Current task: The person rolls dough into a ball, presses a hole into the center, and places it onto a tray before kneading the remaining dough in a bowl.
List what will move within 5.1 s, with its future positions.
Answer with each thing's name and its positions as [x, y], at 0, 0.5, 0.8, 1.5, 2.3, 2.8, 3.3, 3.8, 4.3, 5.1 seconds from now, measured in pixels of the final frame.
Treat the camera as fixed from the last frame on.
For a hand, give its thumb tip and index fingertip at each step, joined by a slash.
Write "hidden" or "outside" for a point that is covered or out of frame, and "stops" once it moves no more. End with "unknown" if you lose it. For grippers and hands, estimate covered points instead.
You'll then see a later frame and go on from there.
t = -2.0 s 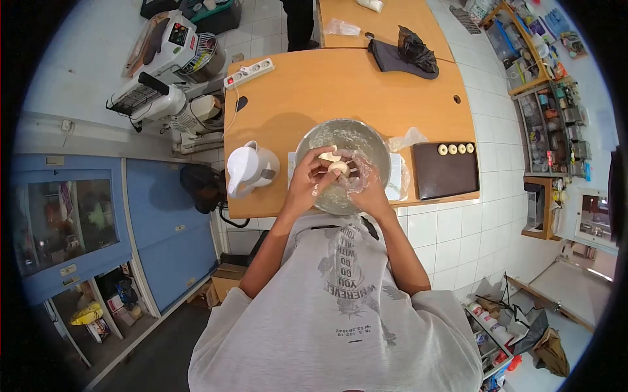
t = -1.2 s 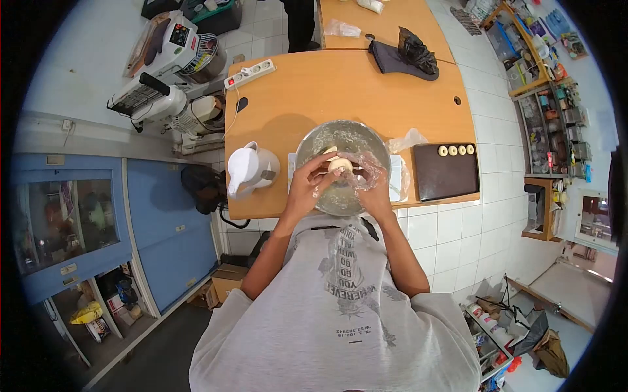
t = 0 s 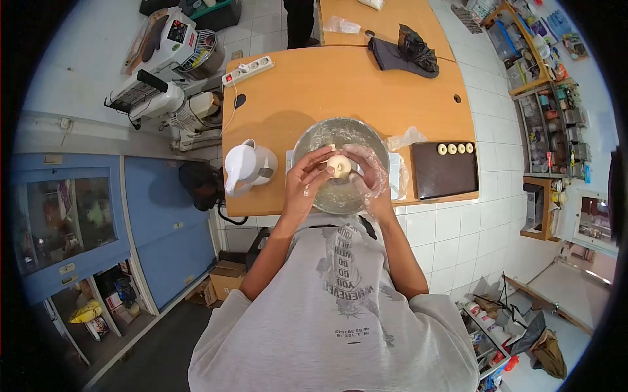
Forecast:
left hand: [331, 168]/[330, 147] [338, 170]/[335, 151] [328, 163]/[331, 153] [338, 174]/[336, 153] [340, 170]/[337, 152] [336, 168]/[334, 159] [332, 165]/[332, 160] [336, 166]/[334, 159] [336, 167]/[334, 159] [333, 165]/[332, 151]
right hand: [346, 173]/[349, 148] [340, 171]/[345, 148] [351, 159]/[348, 145] [342, 171]/[346, 149] [341, 176]/[342, 152] [347, 165]/[346, 152] [344, 170]/[344, 156] [342, 170]/[343, 156] [344, 168]/[344, 156] [339, 172]/[343, 151]

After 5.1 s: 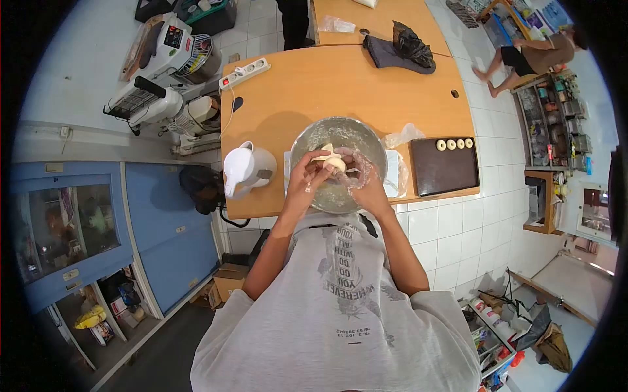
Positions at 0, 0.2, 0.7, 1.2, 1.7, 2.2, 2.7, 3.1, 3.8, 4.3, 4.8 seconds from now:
left hand: [329, 164]/[327, 151] [333, 170]/[331, 155] [334, 169]/[332, 156] [336, 170]/[336, 165] [334, 167]/[333, 160] [329, 161]/[332, 160] [322, 158]/[326, 151] [335, 170]/[332, 152] [331, 165]/[326, 145] stops
right hand: [335, 171]/[338, 150] [338, 168]/[340, 148] [341, 169]/[342, 146] [340, 174]/[341, 149] [344, 169]/[342, 155] [345, 164]/[342, 156] [346, 161]/[343, 153] [341, 169]/[342, 153] [335, 172]/[337, 157] [336, 170]/[337, 157] [340, 166]/[338, 151]

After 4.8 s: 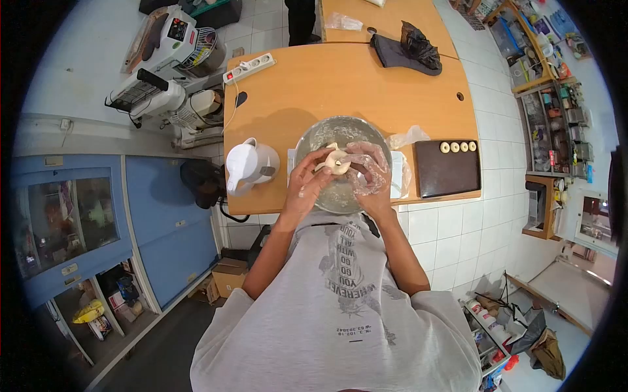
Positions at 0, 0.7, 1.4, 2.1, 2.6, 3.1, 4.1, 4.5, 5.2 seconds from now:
left hand: [330, 169]/[330, 145] [337, 168]/[338, 157] [337, 167]/[335, 151] [340, 169]/[335, 149] [335, 166]/[334, 155] [333, 164]/[333, 152] [335, 169]/[333, 153] [340, 171]/[337, 150] [340, 173]/[337, 150]

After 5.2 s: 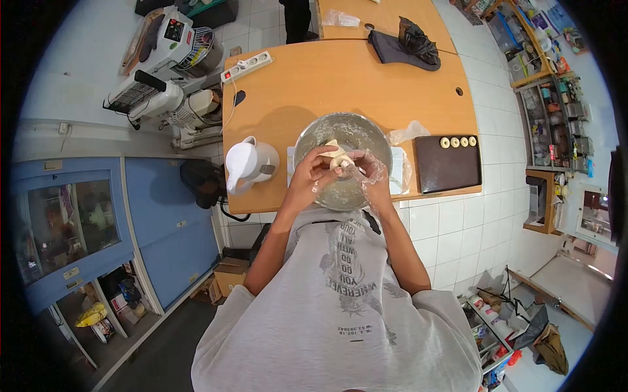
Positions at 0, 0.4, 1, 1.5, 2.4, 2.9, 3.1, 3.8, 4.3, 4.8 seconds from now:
right hand: [348, 161]/[348, 156] [343, 166]/[347, 152] [343, 169]/[344, 158] [342, 172]/[341, 157] [345, 163]/[344, 156] [341, 167]/[343, 155] stops

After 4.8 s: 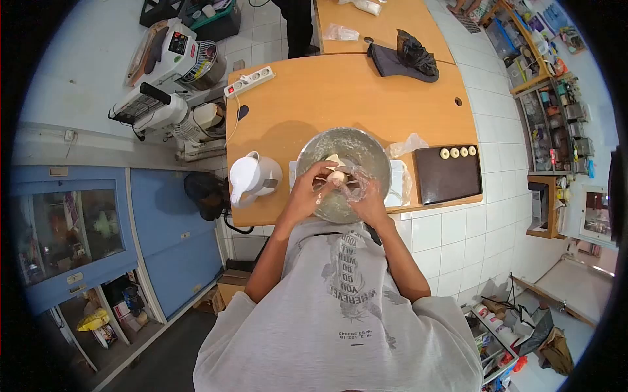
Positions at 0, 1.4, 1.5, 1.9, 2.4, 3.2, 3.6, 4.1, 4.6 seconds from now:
left hand: [337, 182]/[335, 163] [340, 185]/[337, 165] [340, 185]/[338, 166] [337, 186]/[335, 165] [335, 185]/[334, 168] [336, 179]/[335, 168] [331, 171]/[335, 166] [335, 181]/[335, 170] [336, 179]/[337, 169]
right hand: [340, 185]/[341, 170] [343, 182]/[345, 166] [342, 183]/[345, 167] [341, 186]/[342, 171] [341, 185]/[341, 170] [343, 178]/[341, 168] [346, 175]/[344, 167] stops

